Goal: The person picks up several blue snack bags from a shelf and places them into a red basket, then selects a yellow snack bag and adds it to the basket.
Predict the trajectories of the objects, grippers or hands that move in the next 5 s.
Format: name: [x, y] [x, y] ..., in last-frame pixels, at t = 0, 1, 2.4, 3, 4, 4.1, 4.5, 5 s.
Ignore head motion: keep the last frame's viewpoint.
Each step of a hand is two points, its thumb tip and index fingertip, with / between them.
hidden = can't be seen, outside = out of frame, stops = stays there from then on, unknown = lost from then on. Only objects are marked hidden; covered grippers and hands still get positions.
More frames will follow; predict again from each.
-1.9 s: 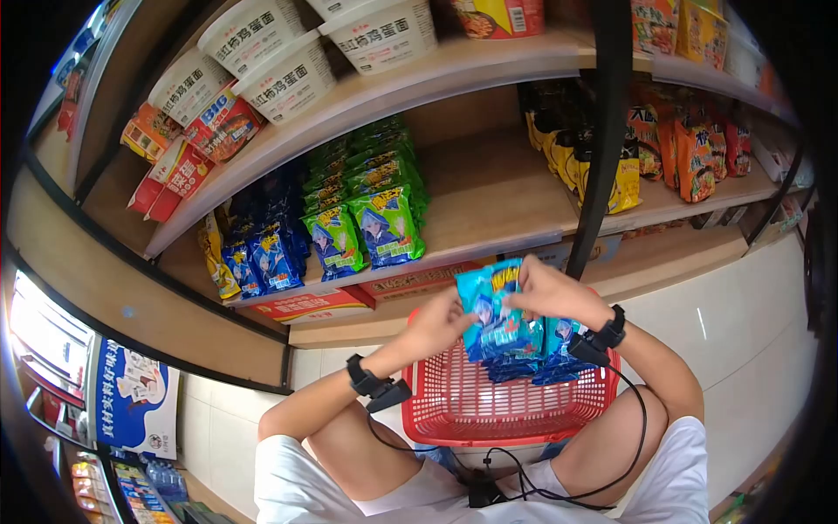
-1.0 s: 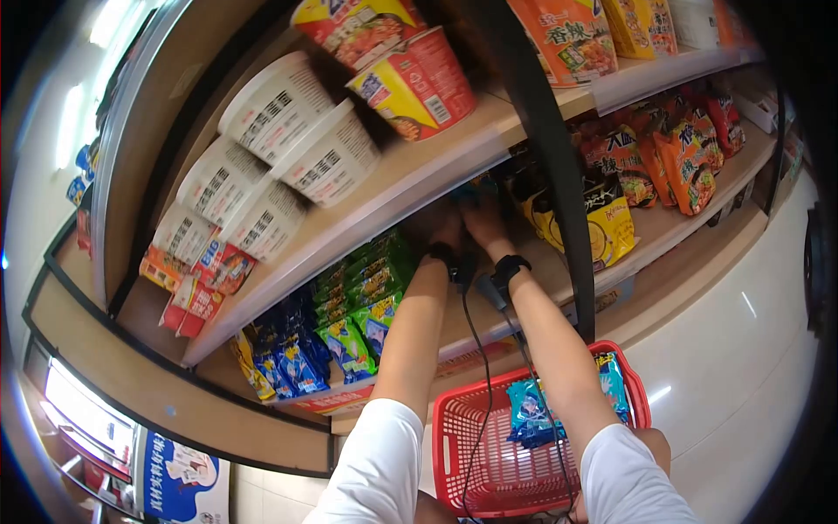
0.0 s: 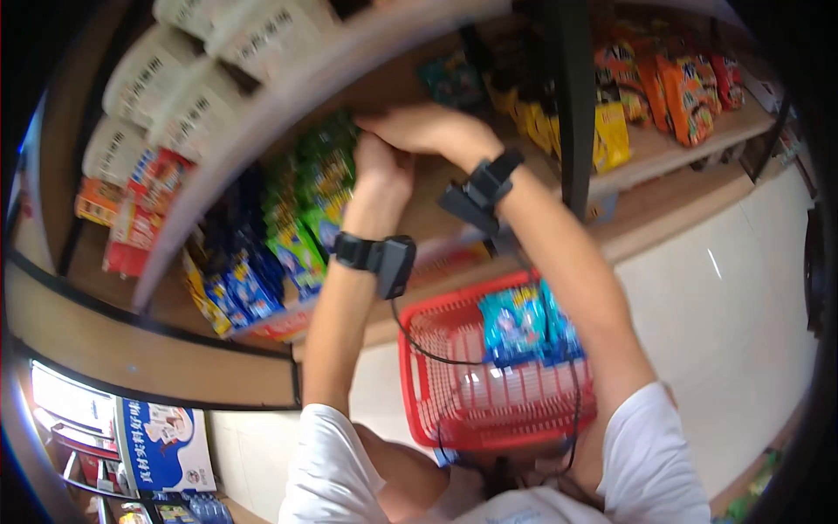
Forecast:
teal snack bag: [513, 321] [504, 325] [439, 91] hidden [457, 90] stops
left hand: [373, 113]/[390, 102] [511, 320]/[505, 321] [444, 125]/[448, 108] [441, 120]/[441, 110] [447, 270]/[464, 271] [468, 288]/[479, 293] [499, 335]/[494, 340] [504, 331]/[499, 335]
right hand: [359, 126]/[371, 122] [510, 341]/[532, 336] [442, 125]/[447, 104] [437, 112]/[442, 94] [470, 276]/[477, 271] [487, 295]/[494, 290] [521, 330]/[524, 310] [521, 334]/[520, 318]

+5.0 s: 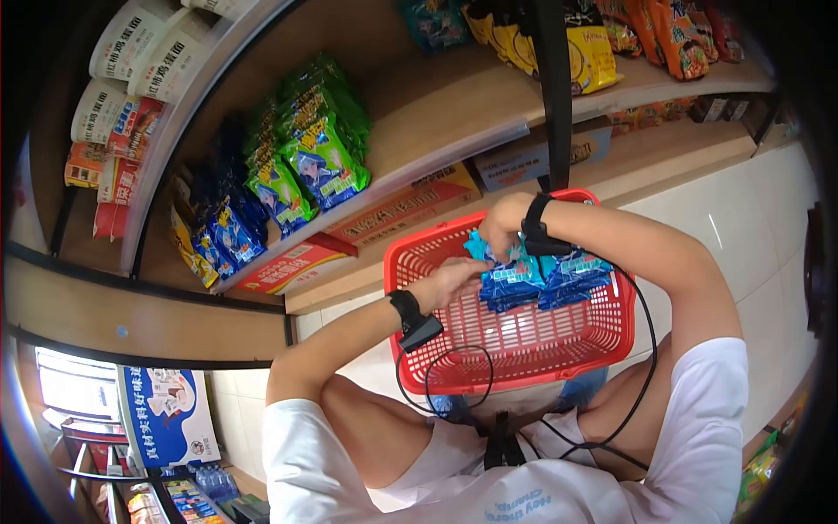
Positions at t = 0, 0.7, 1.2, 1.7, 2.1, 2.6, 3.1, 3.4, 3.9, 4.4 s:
teal snack bag: [508, 266] [432, 218] [435, 20] [423, 23] [438, 30] stops
teal snack bag: [574, 265] [574, 265] [574, 265] [574, 265] [574, 265] [574, 265] [574, 265] [574, 265] [579, 240] [569, 241]
left hand: [492, 262]/[488, 267] [406, 180]/[420, 167] [424, 69]/[420, 51] [420, 51]/[426, 53] [407, 61]/[417, 60] [416, 124]/[436, 122] [511, 235]/[519, 241] [511, 247]/[524, 248] [534, 256]/[540, 247] [538, 257]/[532, 249]
right hand: [510, 265]/[509, 249] [411, 184]/[412, 173] [412, 55]/[415, 51] [434, 58]/[435, 53] [422, 67]/[426, 54] [424, 119]/[408, 96] [512, 223]/[528, 199] [540, 258]/[560, 239] [564, 241]/[577, 213] [555, 241]/[576, 219]

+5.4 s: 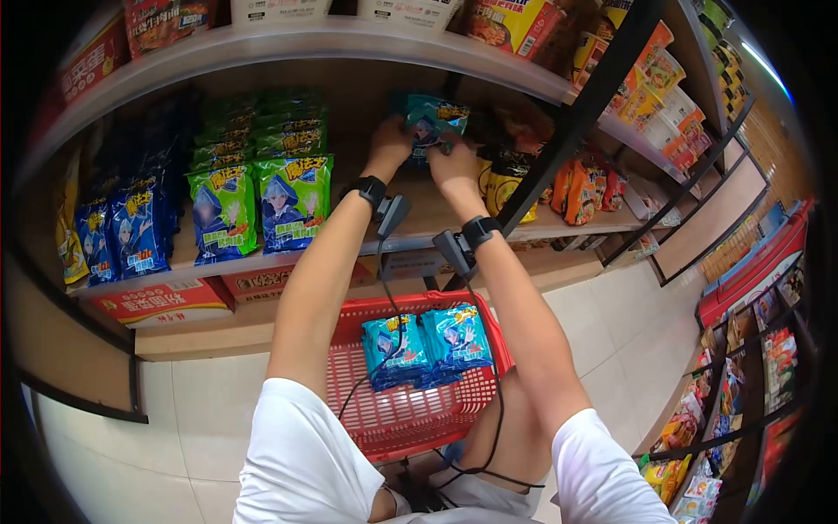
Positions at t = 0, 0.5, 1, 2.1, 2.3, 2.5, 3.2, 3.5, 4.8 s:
teal snack bag: [433, 127] [414, 134] [418, 129] [424, 129] [423, 130] [422, 129] [420, 143] stops
left hand: [419, 125]/[405, 125] [398, 139]/[388, 137] [400, 141]/[398, 134] [403, 147]/[407, 140] [401, 149]/[404, 148] [401, 150]/[405, 155] [424, 151]/[429, 155] [460, 208]/[466, 234] [450, 347]/[442, 348]
right hand: [431, 146]/[444, 138] [405, 169]/[411, 151] [406, 169]/[410, 149] [420, 172]/[422, 155] [427, 171]/[428, 158] [426, 172]/[428, 159] [428, 178]/[422, 167] [459, 221]/[440, 203] [475, 335]/[482, 329]

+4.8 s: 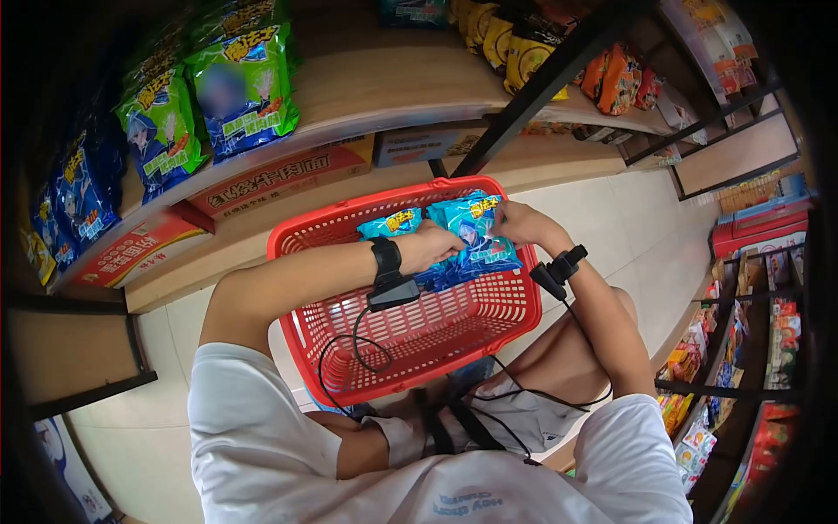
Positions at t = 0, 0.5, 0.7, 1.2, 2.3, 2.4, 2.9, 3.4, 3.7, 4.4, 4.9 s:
teal snack bag: [474, 233] [477, 237] [476, 242] [488, 239] outside outside outside outside outside outside [427, 1]
left hand: [464, 246]/[454, 247] [458, 252]/[447, 236] [456, 254]/[448, 237] [462, 246]/[460, 239] [412, 7]/[411, 4] [395, 15]/[398, 12] outside/[381, 2] [422, 4]/[420, 16] [414, 4]/[411, 18] [414, 6]/[408, 13] [418, 24]/[423, 32]
right hand: [493, 233]/[502, 225] [497, 228]/[500, 226] [491, 213]/[493, 208] [513, 206]/[513, 204] [411, 25]/[419, 3] [417, 33]/[421, 11] [410, 40]/[398, 33] [448, 30]/[440, 26] [441, 41]/[431, 40] [438, 39]/[430, 35] [437, 25]/[424, 18]

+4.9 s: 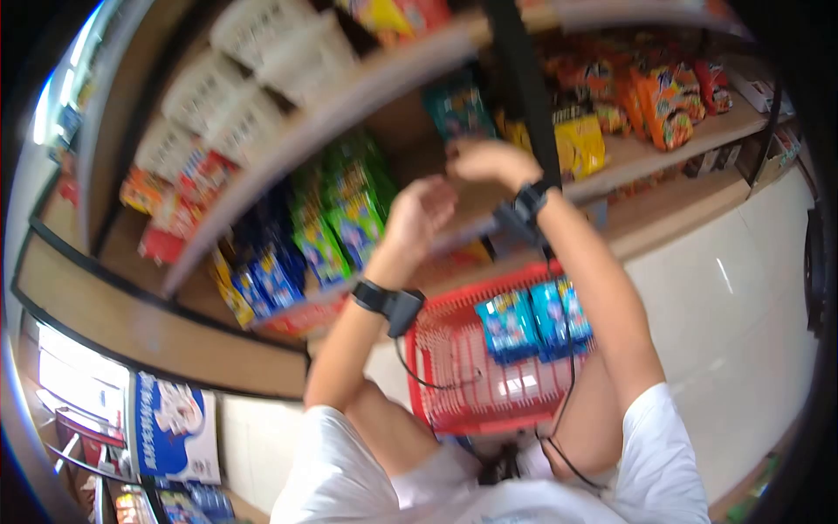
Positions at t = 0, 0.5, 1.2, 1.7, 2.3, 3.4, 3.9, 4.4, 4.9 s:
teal snack bag: [508, 322] [508, 322] [505, 324] [507, 326] [498, 293] [468, 129] [478, 129] stops
left hand: [427, 182]/[442, 178] [468, 312]/[481, 314] [479, 320]/[485, 324] [487, 329]/[490, 328] [468, 318]/[454, 297] [448, 136]/[445, 134] [458, 139]/[465, 135] [469, 308]/[480, 307] [521, 325]/[530, 327]
right hand: [452, 167]/[451, 157] [442, 271]/[454, 267] [508, 318]/[521, 306] [505, 324]/[519, 321] [491, 294]/[497, 287] [454, 153]/[462, 131] [450, 158]/[452, 145] [518, 272]/[522, 276] [570, 291]/[585, 292]

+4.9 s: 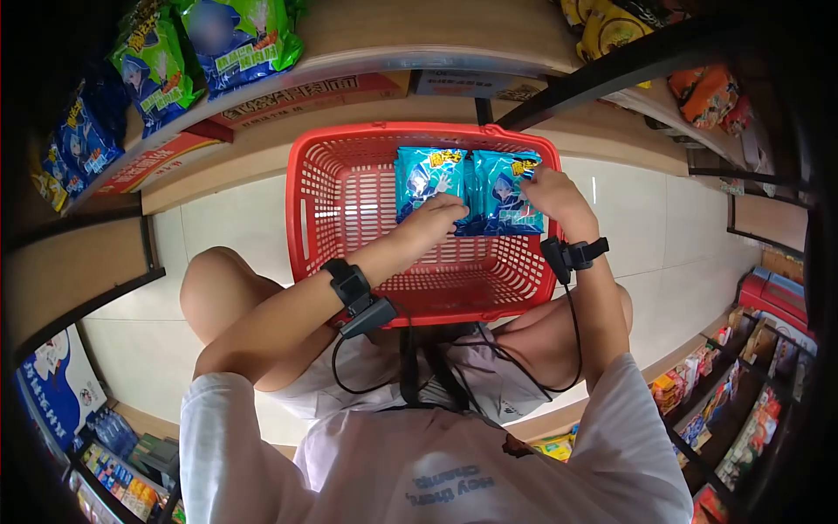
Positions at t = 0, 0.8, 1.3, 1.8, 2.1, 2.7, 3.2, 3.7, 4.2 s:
teal snack bag: [507, 191] [506, 191] [499, 192] [498, 201] [484, 205] [474, 174] outside outside outside
left hand: [463, 209]/[464, 207] [461, 193]/[464, 194] [467, 202]/[470, 198] [477, 217]/[474, 209] [474, 217]/[464, 210] [446, 199]/[442, 175] [459, 12]/outside outside outside
right hand: [526, 181]/[537, 185] [522, 178]/[533, 185] [513, 175]/[523, 182] [511, 179]/[518, 190] [495, 188]/[505, 192] [492, 176]/[493, 158] [552, 20]/[561, 6] outside outside

